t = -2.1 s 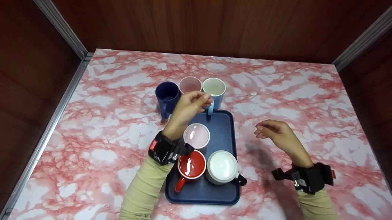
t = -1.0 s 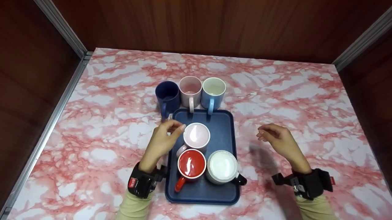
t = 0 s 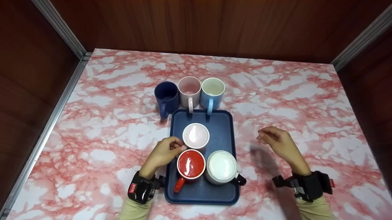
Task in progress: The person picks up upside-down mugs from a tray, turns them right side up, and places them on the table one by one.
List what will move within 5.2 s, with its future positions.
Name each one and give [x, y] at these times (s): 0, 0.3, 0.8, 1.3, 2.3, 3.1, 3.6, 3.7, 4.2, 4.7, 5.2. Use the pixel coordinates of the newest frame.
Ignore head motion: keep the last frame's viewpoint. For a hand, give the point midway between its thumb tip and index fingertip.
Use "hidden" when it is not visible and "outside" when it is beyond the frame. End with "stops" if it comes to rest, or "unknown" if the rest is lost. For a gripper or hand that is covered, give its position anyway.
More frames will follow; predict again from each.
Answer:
light pink mug: [196, 137] [196, 137] [197, 136] [197, 133] [200, 119] [223, 122] [224, 122] [225, 122] [229, 120] [232, 119] [245, 110]
left hand: [187, 145] [187, 145] [187, 143] [188, 138] [189, 125] [210, 130] [212, 131] [213, 131] [218, 133] [222, 135] [212, 135]

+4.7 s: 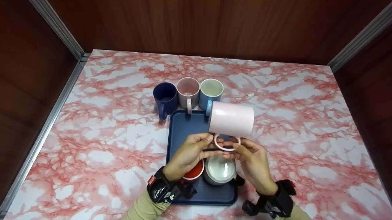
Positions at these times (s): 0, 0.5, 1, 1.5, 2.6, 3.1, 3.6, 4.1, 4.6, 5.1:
light pink mug: [231, 119] [243, 111] [247, 106] [245, 101] [237, 96] [234, 96] stops
left hand: [220, 136] [211, 136] [190, 128] [178, 128] [168, 133] [170, 135] [171, 135] [174, 134] [179, 131] [188, 131]
right hand: [234, 141] [250, 129] [253, 123] [249, 115] [242, 107] [238, 108] [236, 108] [245, 108] [251, 128] [245, 172]

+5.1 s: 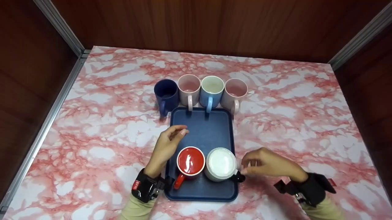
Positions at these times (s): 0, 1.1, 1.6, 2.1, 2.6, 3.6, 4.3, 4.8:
white ribbed mug with black handle: [221, 164] [221, 164] [222, 160] [227, 139] [234, 119] [232, 114] [231, 114] [234, 117]
left hand: [189, 127] [200, 134] [205, 139] [212, 144] [224, 143] [226, 136] [227, 135] [233, 135]
right hand: [246, 168] [236, 174] [240, 169] [241, 152] [242, 139] [236, 134] [233, 137] [246, 139]

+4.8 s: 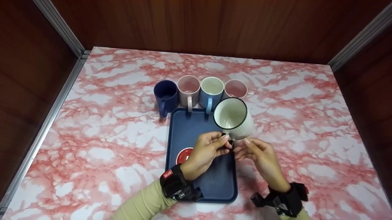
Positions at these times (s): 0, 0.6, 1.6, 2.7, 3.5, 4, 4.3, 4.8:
white ribbed mug with black handle: [233, 118] [249, 120] [255, 111] [257, 98] stops
left hand: [233, 137] [247, 132] [258, 120] [259, 109] [265, 106] [270, 113] [273, 122] [261, 130]
right hand: [246, 140] [273, 137] [274, 137] [273, 138] [272, 136] [274, 135] [273, 133] [265, 131]

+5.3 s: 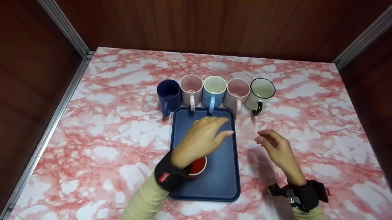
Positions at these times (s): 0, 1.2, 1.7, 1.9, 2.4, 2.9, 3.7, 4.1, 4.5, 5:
red mug: [196, 165] [196, 165] [193, 162] [193, 161] [194, 158] [197, 156] [213, 144] [221, 144] [226, 143] [231, 144]
left hand: [233, 124] [186, 177] [190, 176] [190, 174] [191, 170] [193, 166] [204, 156] [211, 157] [215, 157] [222, 159]
right hand: [261, 134] [245, 145] [242, 148] [241, 149] [239, 152] [235, 158] [221, 169] [221, 162] [227, 161] [235, 162]

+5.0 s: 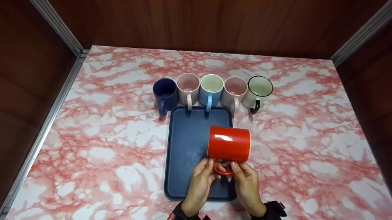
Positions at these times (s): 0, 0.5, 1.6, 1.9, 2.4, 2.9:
red mug: [229, 144] [229, 144] [267, 127] [277, 123] [285, 115] [286, 105]
left hand: [220, 159] [222, 160] [199, 146] [192, 146] [186, 148] [182, 149]
right hand: [233, 161] [237, 162] [275, 145] [285, 140] [293, 127] [294, 115]

